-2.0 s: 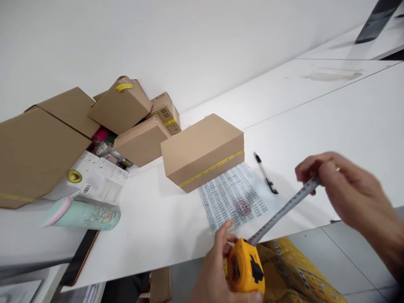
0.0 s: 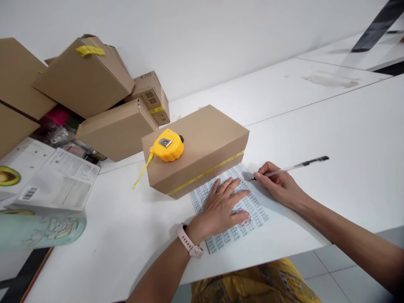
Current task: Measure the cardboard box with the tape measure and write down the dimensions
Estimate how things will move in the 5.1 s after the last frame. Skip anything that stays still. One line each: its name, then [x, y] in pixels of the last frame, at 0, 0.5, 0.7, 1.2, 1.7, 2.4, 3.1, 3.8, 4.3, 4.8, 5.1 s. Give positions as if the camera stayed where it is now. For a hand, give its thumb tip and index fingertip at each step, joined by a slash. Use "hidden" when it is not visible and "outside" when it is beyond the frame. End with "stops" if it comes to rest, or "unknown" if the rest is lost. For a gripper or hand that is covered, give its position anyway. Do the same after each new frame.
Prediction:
black and clear pen: [288, 168] [337, 210] [343, 221] [337, 224] [335, 230] [335, 229] [332, 227] stops
left hand: [248, 215]/[250, 194] [248, 215]/[249, 193] [247, 212]/[248, 192] outside/[276, 247] [275, 258]/[272, 238] stops
right hand: [253, 174]/[260, 180] [277, 204]/[282, 213] [280, 213]/[284, 219] [278, 218]/[283, 224] [275, 222]/[282, 229] [276, 222]/[281, 229] [276, 221]/[280, 228] stops

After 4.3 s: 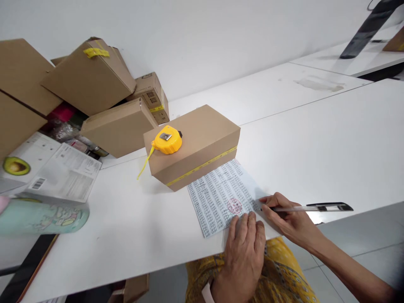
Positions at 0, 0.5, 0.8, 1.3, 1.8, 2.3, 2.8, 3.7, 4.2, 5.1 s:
yellow tape measure: [167, 141] [167, 141] [167, 141] [167, 141] [167, 141] [167, 141] [167, 141] [167, 140] [166, 136] [113, 163]
black and clear pen: [306, 208] [305, 206] [307, 208] [307, 207] [308, 207] [308, 206] [308, 206] [266, 173] stops
left hand: [258, 239]/[259, 222] [258, 239]/[259, 222] [259, 239]/[259, 222] [259, 239]/[259, 222] [259, 240]/[259, 223] [258, 239]/[260, 223] [258, 239]/[260, 223] [177, 154]/[162, 138] [147, 116]/[175, 129] [92, 150]/[118, 158]
right hand: [262, 206]/[267, 214] [263, 205]/[267, 213] [263, 205]/[268, 213] [263, 205]/[268, 212] [264, 205]/[268, 212] [264, 204]/[270, 212] [264, 204]/[270, 212] [282, 162]/[272, 156] [290, 133]/[277, 129] [216, 95]/[228, 99]

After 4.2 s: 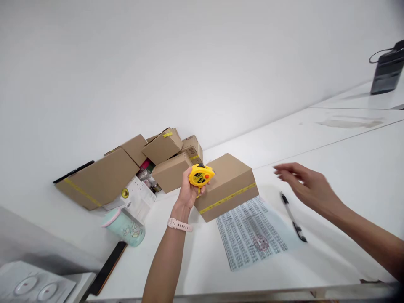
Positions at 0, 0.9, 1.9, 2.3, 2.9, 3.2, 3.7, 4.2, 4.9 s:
yellow tape measure: [201, 175] [170, 192] [174, 185] [173, 189] [170, 190] [170, 190] [172, 193] [208, 230] [227, 215]
left hand: [193, 166]/[206, 171] [165, 182]/[174, 188] [171, 179]/[174, 179] [171, 182]/[174, 183] [168, 184]/[172, 185] [168, 185]/[172, 186] [164, 187]/[171, 188] [186, 217]/[206, 218] [204, 197]/[220, 200]
right hand: [280, 172]/[274, 170] [232, 149]/[240, 151] [227, 161]/[229, 163] [227, 161]/[222, 163] [226, 162]/[222, 162] [225, 161]/[222, 162] [228, 162]/[232, 166] [203, 161]/[210, 162] [205, 164]/[210, 166]

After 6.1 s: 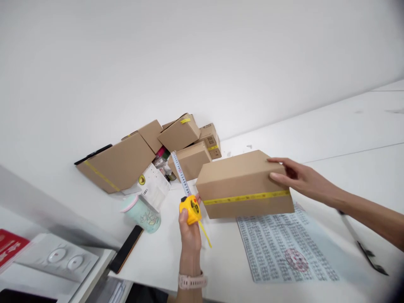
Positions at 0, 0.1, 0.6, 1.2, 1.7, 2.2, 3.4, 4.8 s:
yellow tape measure: [190, 209] [186, 200] [245, 229] [242, 183] [245, 192] [251, 194] [272, 221] [196, 247]
cardboard box with yellow tape stripe: [244, 185] [249, 186] [247, 175] [247, 187] [245, 181] [242, 169] [242, 171] [244, 191]
left hand: [184, 205]/[191, 197] [181, 197]/[189, 188] [244, 235]/[235, 205] [240, 177]/[249, 174] [242, 184]/[250, 182] [250, 184]/[250, 181] [273, 216]/[264, 200] [200, 242]/[189, 228]
right hand: [271, 171]/[267, 162] [267, 160]/[266, 155] [262, 149]/[262, 149] [251, 167]/[245, 163] [245, 150]/[240, 152] [236, 144]/[245, 151] [237, 144]/[236, 148] [291, 186]/[282, 178]

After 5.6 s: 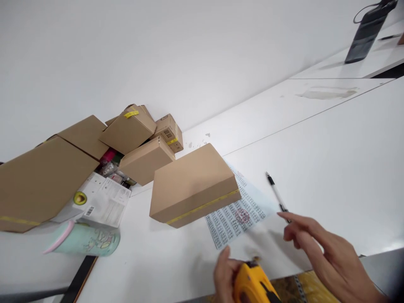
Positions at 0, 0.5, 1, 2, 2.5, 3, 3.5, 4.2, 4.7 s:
yellow tape measure: [218, 239] [170, 187] [182, 162] [187, 163] stops
black and clear pen: [278, 197] [278, 197] [278, 197] [305, 182] [298, 188] [297, 181] [295, 184] stops
right hand: [290, 235]/[277, 217] [268, 218]/[259, 202] [270, 221]/[258, 206] [294, 182]/[285, 173] [264, 191]/[266, 194] [263, 191]/[277, 198] stops

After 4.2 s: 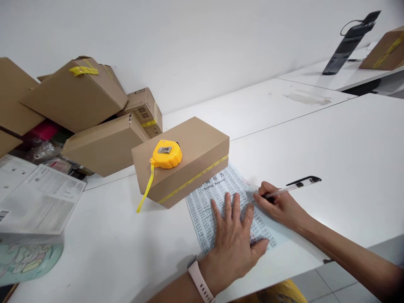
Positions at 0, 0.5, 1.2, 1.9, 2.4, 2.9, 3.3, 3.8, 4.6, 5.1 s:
yellow tape measure: [167, 154] [167, 154] [167, 154] [167, 154] [167, 154] [167, 154] [167, 154] [167, 154] [168, 153] [177, 160]
black and clear pen: [288, 188] [290, 188] [290, 187] [291, 186] [289, 186] [290, 185] [290, 185] [291, 185] [267, 202] [267, 202]
printed paper sheet with red stamp: [230, 211] [231, 212] [231, 211] [231, 211] hidden hidden hidden hidden [234, 219] [234, 219]
right hand: [253, 194]/[265, 203] [254, 193]/[265, 201] [253, 194]/[266, 201] [255, 192]/[267, 200] [255, 192]/[267, 200] [255, 192]/[267, 200] [254, 193]/[267, 199] [255, 192]/[267, 199] [277, 184]/[261, 175] [284, 172]/[269, 166]

